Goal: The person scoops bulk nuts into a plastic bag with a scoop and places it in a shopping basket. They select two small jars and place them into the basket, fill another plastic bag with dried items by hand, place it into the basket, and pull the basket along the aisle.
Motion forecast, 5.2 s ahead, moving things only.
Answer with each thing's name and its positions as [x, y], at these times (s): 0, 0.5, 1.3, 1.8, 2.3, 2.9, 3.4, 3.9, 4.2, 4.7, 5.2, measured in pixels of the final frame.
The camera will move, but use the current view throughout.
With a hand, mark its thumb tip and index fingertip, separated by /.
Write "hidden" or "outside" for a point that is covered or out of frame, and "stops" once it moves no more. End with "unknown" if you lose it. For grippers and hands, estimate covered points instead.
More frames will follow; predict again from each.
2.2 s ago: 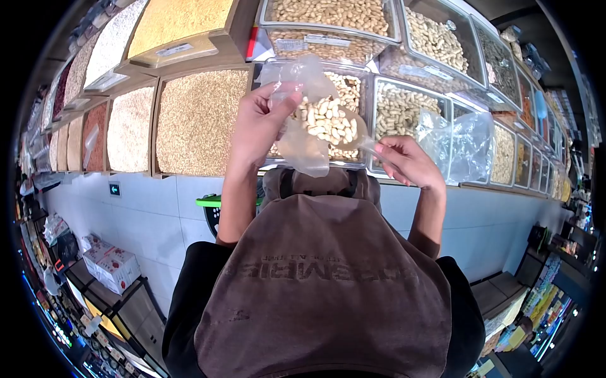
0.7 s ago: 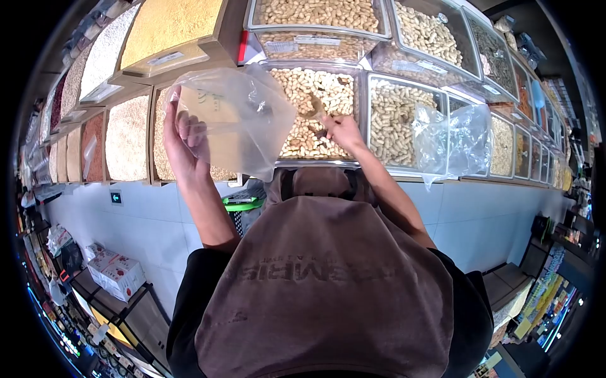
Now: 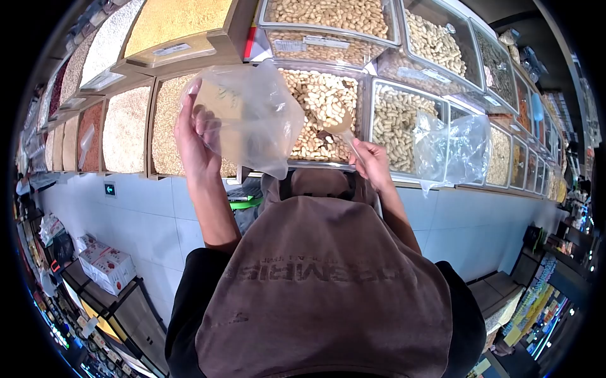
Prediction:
translucent plastic scoop: [338, 121] [314, 109] [346, 92] [333, 102] [326, 115] [337, 96] [345, 123] [334, 101] [329, 98] [319, 104] [342, 104]
clear plastic bag for nuts: [251, 115] [272, 123] [247, 108] [249, 105] [246, 108] [247, 107] [250, 103] [249, 104] [252, 105] [247, 112] [256, 103]
left hand: [188, 97]/[196, 82] [229, 85]/[243, 72] [178, 93]/[189, 76] [175, 93]/[183, 79] [171, 96]/[183, 81] [176, 94]/[186, 78] [182, 85]/[193, 71] [178, 88]/[190, 73] [181, 87]/[193, 73] [178, 103]/[188, 86] [188, 88]/[199, 71]
right hand: [357, 140]/[352, 157] [366, 139]/[354, 150] [378, 123]/[376, 136] [343, 114]/[348, 127] [348, 133]/[343, 147] [351, 117]/[357, 117] [369, 147]/[377, 146] [346, 117]/[355, 124] [343, 108]/[345, 120] [332, 121]/[326, 130] [374, 133]/[363, 143]

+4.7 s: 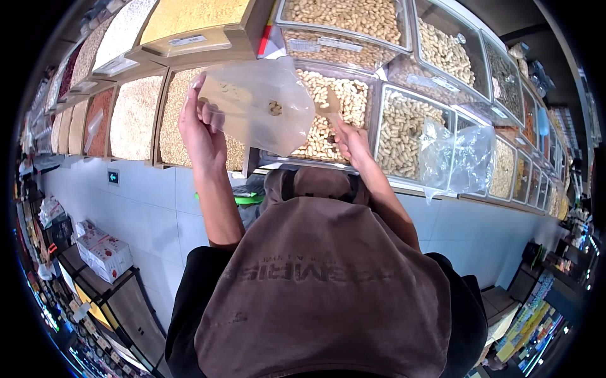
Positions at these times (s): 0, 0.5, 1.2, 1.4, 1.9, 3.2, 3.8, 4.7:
translucent plastic scoop: [329, 105] [350, 105] [299, 98] [347, 83] [340, 106] [342, 91] [315, 107] [394, 115]
clear plastic bag for nuts: [259, 105] [268, 97] [252, 102] [255, 99] [259, 92] [280, 105] [270, 120] [288, 117]
left hand: [191, 90]/[202, 76] [204, 76]/[215, 61] [188, 86]/[196, 71] [184, 88]/[192, 73] [193, 75]/[202, 62] [222, 85]/[235, 68] [212, 105]/[225, 86] [227, 99]/[241, 84]
right hand: [340, 122]/[334, 131] [382, 135]/[370, 145] [337, 132]/[342, 124] [377, 112]/[378, 115] [352, 119]/[359, 132] [381, 137]/[370, 148] [341, 153]/[349, 144] [390, 154]/[400, 141]

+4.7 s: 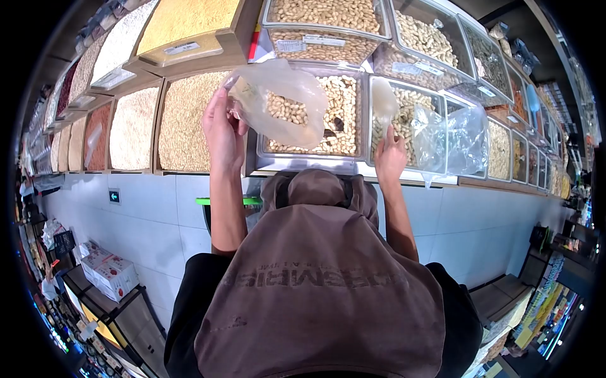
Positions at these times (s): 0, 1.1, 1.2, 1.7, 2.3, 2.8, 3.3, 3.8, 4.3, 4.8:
clear plastic bag for nuts: [279, 104] [319, 108] [313, 141] [331, 194] [335, 219] [332, 203] [301, 240] [292, 250] [296, 238] [292, 228]
left hand: [222, 90]/[234, 77] [312, 41]/[348, 39] [342, 106]/[378, 105] [415, 270]/[422, 258] [378, 234]/[367, 219] [348, 251]/[346, 248] [309, 289]/[308, 282] [281, 292]/[278, 286] [278, 261]/[275, 258] [284, 249]/[283, 247]
right hand: [383, 140]/[392, 127] [332, 144]/[355, 97] [316, 152]/[328, 97] [341, 179]/[333, 170] [386, 229]/[379, 225] [355, 232]/[344, 227] [311, 283]/[302, 284] [280, 282]/[277, 282] [278, 250]/[278, 249] [281, 241]/[282, 237]

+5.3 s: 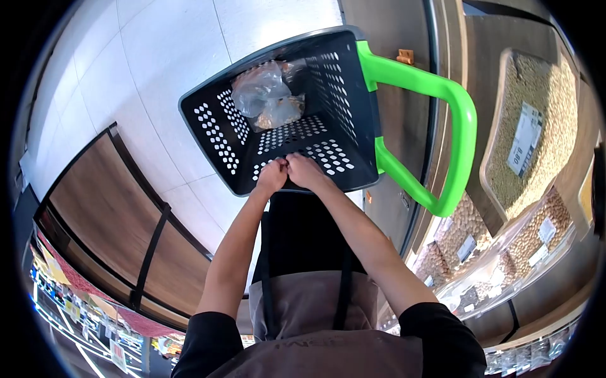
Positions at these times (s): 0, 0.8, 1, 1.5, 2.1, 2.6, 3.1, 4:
black shopping basket with green handle: [289, 113] [297, 172] [273, 189] [248, 255] [267, 279] [278, 275] [304, 286] [333, 302]
left hand: [287, 168]/[286, 164] [413, 249]/[420, 225] [394, 274]/[393, 255] [245, 313]/[244, 299] [216, 312]/[216, 306] [205, 306]/[206, 301] [243, 304]/[247, 299] [330, 313]/[332, 312]
right hand: [290, 168]/[289, 162] [438, 188]/[455, 175] [412, 231]/[432, 221] [273, 321]/[296, 319] [222, 324]/[230, 321] [205, 307]/[210, 301] [239, 301]/[243, 294] [322, 303]/[318, 299]

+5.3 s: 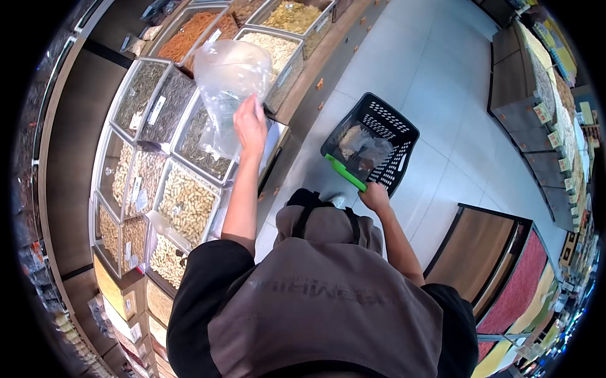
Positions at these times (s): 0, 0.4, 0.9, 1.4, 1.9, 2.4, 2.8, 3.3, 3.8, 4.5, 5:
black shopping basket with green handle: [371, 144] [380, 129] [389, 109] [398, 97] [407, 80] [412, 62] [418, 45] [422, 28] [424, 12] outside outside
crumpled empty clear plastic bag: [230, 90] [243, 83] [243, 72] [244, 60] stops
left hand: [258, 107]/[254, 95] [277, 85]/[265, 74] [280, 51]/[257, 51] [391, 91]/[392, 82] [402, 101]/[399, 100] [411, 77]/[408, 77] [420, 52]/[416, 52] [425, 30]/[422, 31] [428, 13]/[425, 12] outside outside
right hand: [361, 191]/[365, 192] [375, 173]/[378, 175] [391, 149]/[393, 152] [404, 132]/[406, 134] [415, 110]/[415, 112] [424, 84]/[426, 87] [429, 60]/[431, 64] [433, 36]/[435, 40] [437, 17]/[438, 21] outside outside

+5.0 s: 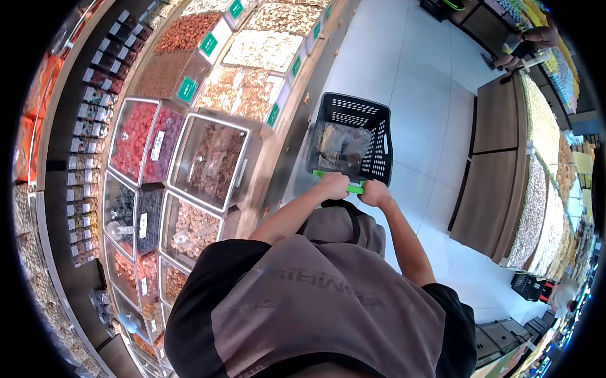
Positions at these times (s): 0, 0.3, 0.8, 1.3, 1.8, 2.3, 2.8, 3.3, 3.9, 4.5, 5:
black shopping basket with green handle: [350, 140] [358, 124] [357, 109] [347, 104] [339, 107] [326, 108] stops
small jar of multicolored candies: hidden hidden hidden hidden hidden [98, 115] [98, 115] [100, 115] [90, 110] [224, 197] [261, 174]
small jar of multicolored candies: hidden hidden hidden hidden hidden [105, 100] [105, 100] [106, 102] [101, 88] [259, 133] [299, 154]
left hand: [344, 193]/[342, 190] [349, 171]/[348, 168] [324, 141]/[316, 127] [304, 115]/[300, 116] [299, 141]/[299, 141] [215, 176]/[219, 173] [78, 123]/[71, 122] [87, 105]/[77, 103] [86, 110]/[78, 108] [180, 195]/[189, 182] [221, 146]/[236, 141]
right hand: [360, 194]/[366, 192] [367, 173]/[370, 172] [330, 138]/[337, 140] [293, 103]/[299, 109] [289, 94]/[293, 100] [240, 140]/[250, 141] [98, 102]/[93, 95] [86, 103]/[80, 96] [85, 90]/[86, 82] [217, 113]/[212, 134] [265, 122]/[259, 134]

